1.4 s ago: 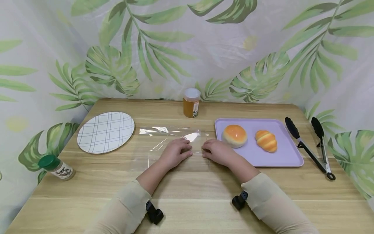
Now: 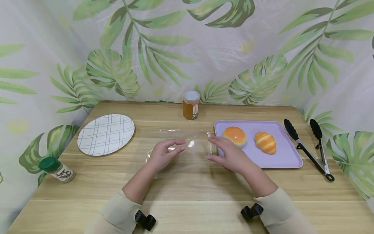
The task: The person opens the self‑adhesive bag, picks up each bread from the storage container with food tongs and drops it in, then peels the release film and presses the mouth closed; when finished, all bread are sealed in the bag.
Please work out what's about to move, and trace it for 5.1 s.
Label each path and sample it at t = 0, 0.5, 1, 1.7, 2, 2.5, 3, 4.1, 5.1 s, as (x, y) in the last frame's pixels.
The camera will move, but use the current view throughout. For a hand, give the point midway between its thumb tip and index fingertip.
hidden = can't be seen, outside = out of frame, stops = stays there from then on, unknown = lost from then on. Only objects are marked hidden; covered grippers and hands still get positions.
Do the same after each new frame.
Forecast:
striped croissant: (265, 142) (265, 142) (265, 142) (265, 142) (265, 142) (265, 142) (265, 142) (239, 139) (187, 163)
black and steel food tongs: (313, 151) (313, 151) (313, 151) (312, 146) (312, 146) (300, 159) (294, 165) (273, 156) (217, 159)
right hand: (201, 147) (247, 140) (301, 140) (305, 148) (302, 151) (293, 161) (288, 166) (272, 160) (216, 158)

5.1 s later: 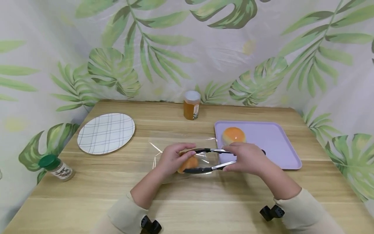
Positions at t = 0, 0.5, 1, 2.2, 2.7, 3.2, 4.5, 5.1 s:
clear plastic self-adhesive bag: (178, 157) (176, 155) (175, 156) (172, 160) (173, 158) (172, 155) stops
striped croissant: (188, 162) (185, 162) (181, 160) (159, 164) (155, 159) stops
round bun: (234, 137) (234, 137) (234, 137) (234, 137) (234, 137) (234, 137) (234, 137) (225, 140)
black and steel food tongs: (219, 160) (214, 160) (213, 161) (202, 164) (201, 161) (222, 153) (264, 152) (254, 152)
left hand: (189, 150) (190, 150) (188, 152) (189, 151) (186, 149) (183, 144) (180, 138) (181, 138)
right hand: (216, 158) (211, 158) (210, 158) (200, 161) (199, 158) (219, 152) (259, 152) (254, 153)

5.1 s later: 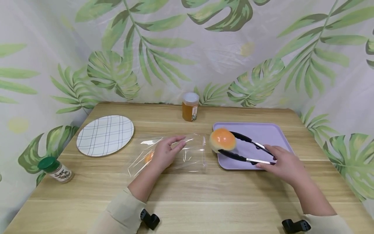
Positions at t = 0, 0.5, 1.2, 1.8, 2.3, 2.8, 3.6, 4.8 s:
round bun: (223, 141) (208, 149) (190, 149) (185, 151) stops
black and steel food tongs: (252, 152) (240, 156) (218, 155) (214, 156) (217, 155) (241, 153) (305, 148) (310, 148)
right hand: (253, 154) (237, 156) (217, 155) (212, 154) (216, 154) (239, 153) (299, 146) (305, 148)

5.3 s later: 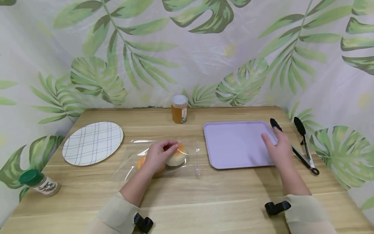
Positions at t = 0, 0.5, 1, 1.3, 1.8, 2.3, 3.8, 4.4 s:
clear plastic self-adhesive bag: (160, 161) (160, 160) (159, 160) (158, 161) (160, 163) (162, 172) (170, 169) (181, 134)
striped croissant: (146, 164) (146, 164) (144, 166) (145, 167) (146, 170) (161, 179) (177, 177) (192, 149)
round bun: (175, 154) (175, 154) (173, 148) (173, 149) (174, 150) (169, 152) (167, 149) (176, 139)
left hand: (172, 144) (170, 139) (169, 138) (170, 139) (170, 141) (159, 143) (149, 134) (152, 123)
right hand: (261, 130) (206, 145) (185, 160) (181, 158) (180, 157) (184, 152) (193, 140) (195, 121)

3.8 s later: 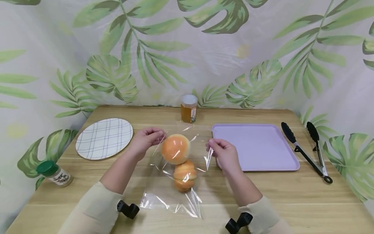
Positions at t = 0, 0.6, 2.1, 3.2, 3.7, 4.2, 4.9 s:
clear plastic self-adhesive bag: (178, 168) (191, 135) (190, 148) (188, 148) (186, 154) (189, 158) (189, 159)
striped croissant: (185, 176) (201, 150) (199, 164) (198, 166) (197, 169) stops
round bun: (176, 149) (187, 139) (185, 154) (185, 155) (182, 161) stops
left hand: (158, 132) (163, 122) (158, 131) (155, 127) (158, 128) (162, 129) (167, 131)
right hand: (201, 141) (205, 121) (206, 131) (213, 132) (169, 131) (163, 128) (166, 127)

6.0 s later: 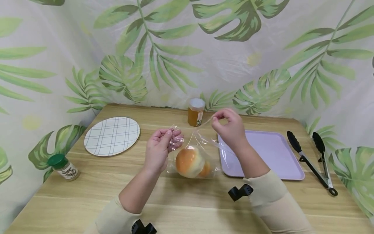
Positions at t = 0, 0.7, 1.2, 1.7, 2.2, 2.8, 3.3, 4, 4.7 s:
round bun: (190, 162) (186, 160) (185, 159) (184, 158) (183, 158) (185, 158) (185, 158) (184, 158) (189, 161)
thin clear release film strip: (205, 124) (235, 124) (251, 126) (276, 131) (271, 169) (271, 194) (270, 195) hidden hidden
left hand: (167, 130) (160, 129) (158, 128) stops
right hand: (207, 120) (248, 119) (271, 122) (296, 129) (292, 157) (293, 188) (291, 177) (212, 149) (215, 133)

